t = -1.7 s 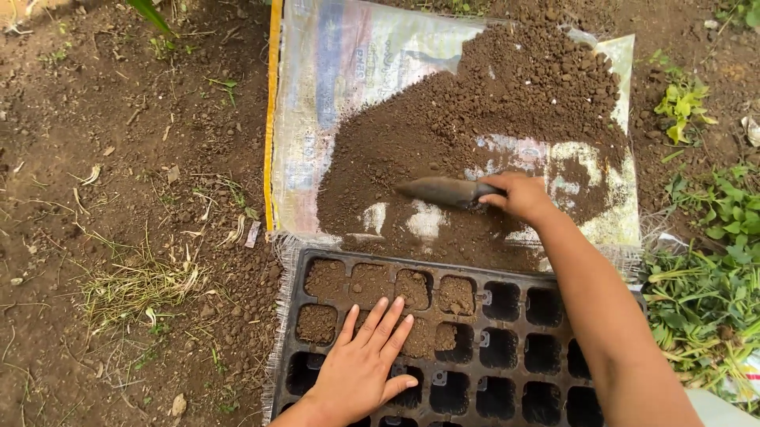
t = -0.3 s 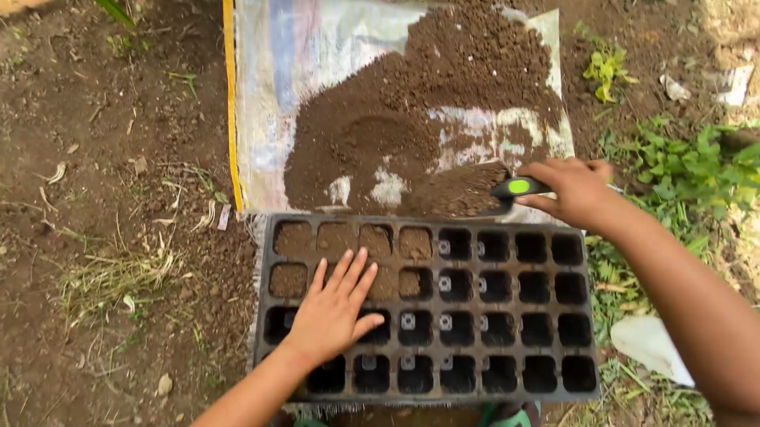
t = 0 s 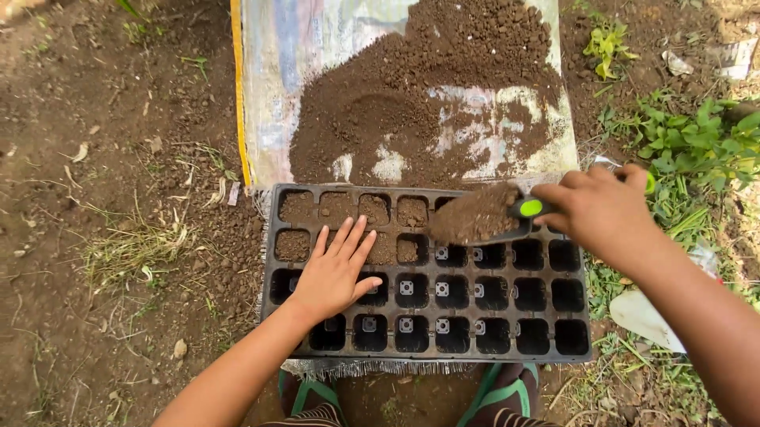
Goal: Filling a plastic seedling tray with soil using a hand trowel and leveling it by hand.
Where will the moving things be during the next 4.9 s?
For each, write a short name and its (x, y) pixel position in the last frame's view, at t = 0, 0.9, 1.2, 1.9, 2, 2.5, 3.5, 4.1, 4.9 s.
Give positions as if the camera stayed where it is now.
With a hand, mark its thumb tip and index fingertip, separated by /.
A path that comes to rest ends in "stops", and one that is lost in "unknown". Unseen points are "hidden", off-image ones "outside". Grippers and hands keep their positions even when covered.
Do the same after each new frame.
black hand trowel with green accents: (505, 213) (529, 202) (525, 197) (491, 199) (496, 155) (315, 174) (388, 129) (463, 149) (523, 238)
left hand: (382, 280)/(374, 231) (417, 284)/(417, 229) (453, 278)/(446, 222) (395, 262)/(402, 227) (375, 253)/(376, 216) stops
right hand: (533, 224)/(532, 190) (560, 208)/(559, 180) (578, 192)/(554, 179) (534, 212)/(520, 190) (531, 179)/(528, 150) (336, 174)/(348, 177) (408, 141)/(420, 133) (491, 161)/(491, 140) (556, 248)/(560, 221)

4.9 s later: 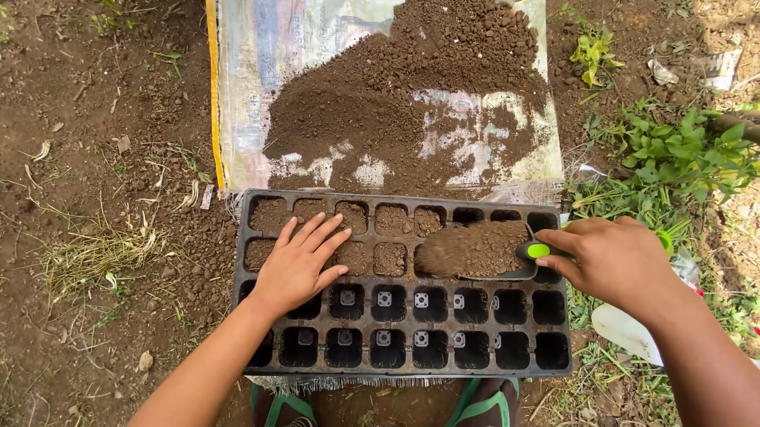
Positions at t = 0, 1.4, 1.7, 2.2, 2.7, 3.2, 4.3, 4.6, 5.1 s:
black hand trowel with green accents: (505, 251) (514, 235) (526, 229) (528, 218) (497, 241) (482, 277) (368, 183) (389, 143) (382, 114)
left hand: (347, 269)/(350, 229) (419, 295)/(418, 239) (443, 286)/(443, 232) (477, 312)/(483, 258) (400, 321)/(410, 287) (318, 300)/(323, 261) (320, 273)/(322, 234) (319, 270)/(321, 230) (320, 269)/(322, 227)
right hand: (539, 263)/(543, 234) (544, 246)/(553, 224) (562, 238)/(567, 214) (565, 229)/(565, 200) (533, 265)/(524, 237) (509, 302)/(505, 277) (400, 183)/(393, 180) (412, 143)/(410, 139) (405, 113)/(405, 104)

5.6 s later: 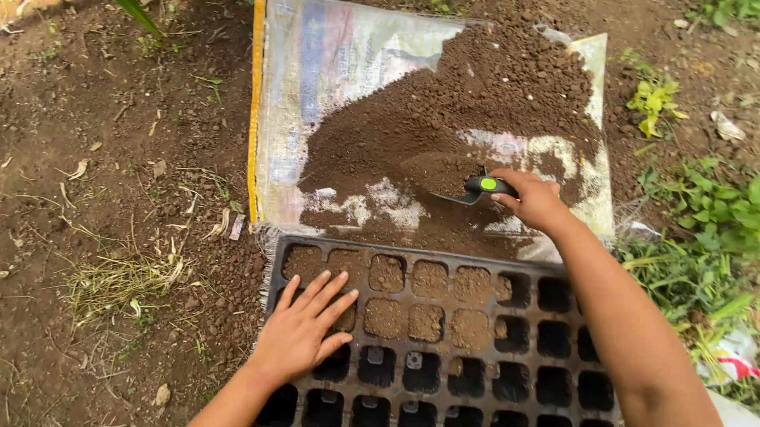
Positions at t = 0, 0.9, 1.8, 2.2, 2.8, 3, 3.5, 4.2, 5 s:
black hand trowel with green accents: (463, 184) (612, 342) (625, 334) (610, 312) (572, 333) (537, 337) (472, 320) (322, 201) (389, 139)
right hand: (495, 197)/(488, 179) (675, 370)/(663, 329) (679, 364)/(671, 320) (659, 338)/(656, 299) (607, 388)/(615, 361) (558, 404)/(571, 369) (512, 367)/(507, 327) (347, 215)/(357, 212) (415, 167)/(422, 155)

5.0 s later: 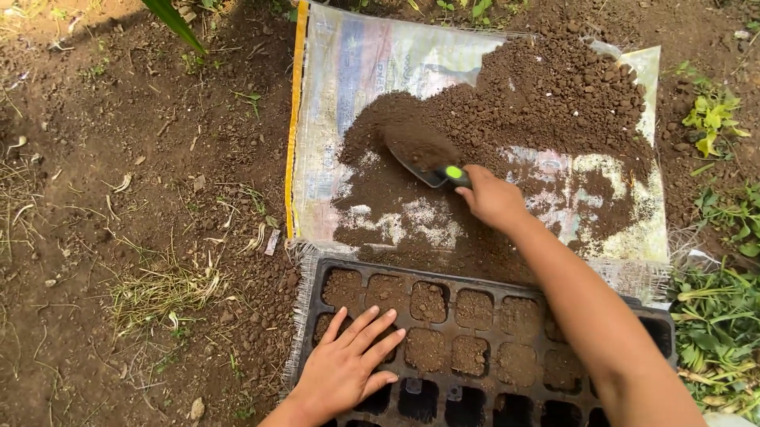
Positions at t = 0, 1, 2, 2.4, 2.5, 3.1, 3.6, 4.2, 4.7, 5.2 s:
black hand trowel with green accents: (432, 160) (706, 396) (737, 417) (734, 393) (717, 386) (647, 379) (699, 397) (708, 385) (731, 419) (708, 409)
right hand: (459, 190)/(465, 177) outside outside outside outside outside/(686, 412) outside outside outside outside/(759, 421)

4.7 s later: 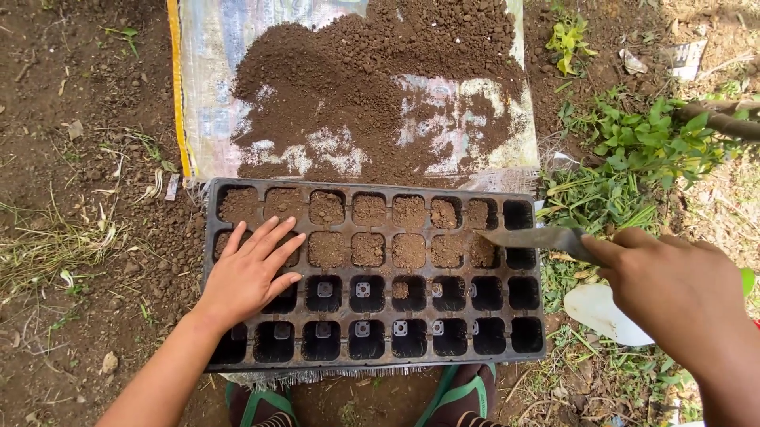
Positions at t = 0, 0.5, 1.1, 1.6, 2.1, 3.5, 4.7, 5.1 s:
black hand trowel with green accents: (552, 240) (535, 234) (474, 141) (411, 137) (398, 97) (566, 240) (507, 235) (474, 160)
right hand: (619, 261)/(588, 246) (595, 252)/(567, 233) (503, 147)/(505, 138) (427, 150)/(439, 153) (419, 113)/(424, 113) (602, 259)/(607, 242) (526, 279)/(536, 253) (490, 197)/(504, 174)

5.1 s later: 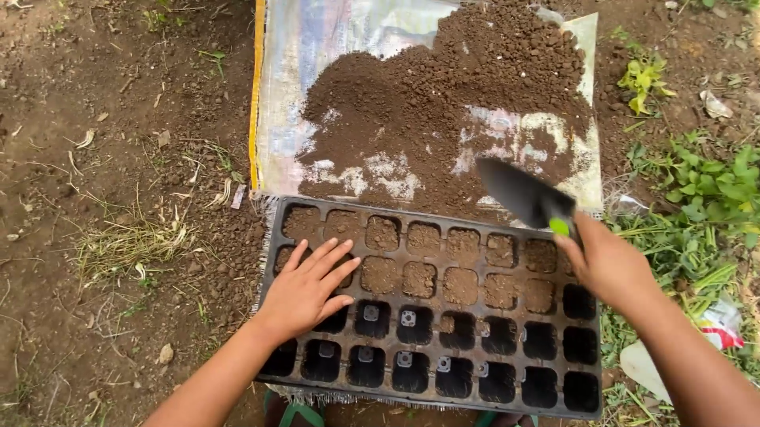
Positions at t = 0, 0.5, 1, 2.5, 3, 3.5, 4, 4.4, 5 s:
black hand trowel with green accents: (537, 202) (420, 171) (433, 143) hidden hidden (668, 325) (647, 289) (586, 249) (500, 192)
right hand: (552, 242)/(568, 219) (440, 186)/(452, 186) (447, 157)/(458, 161) unknown

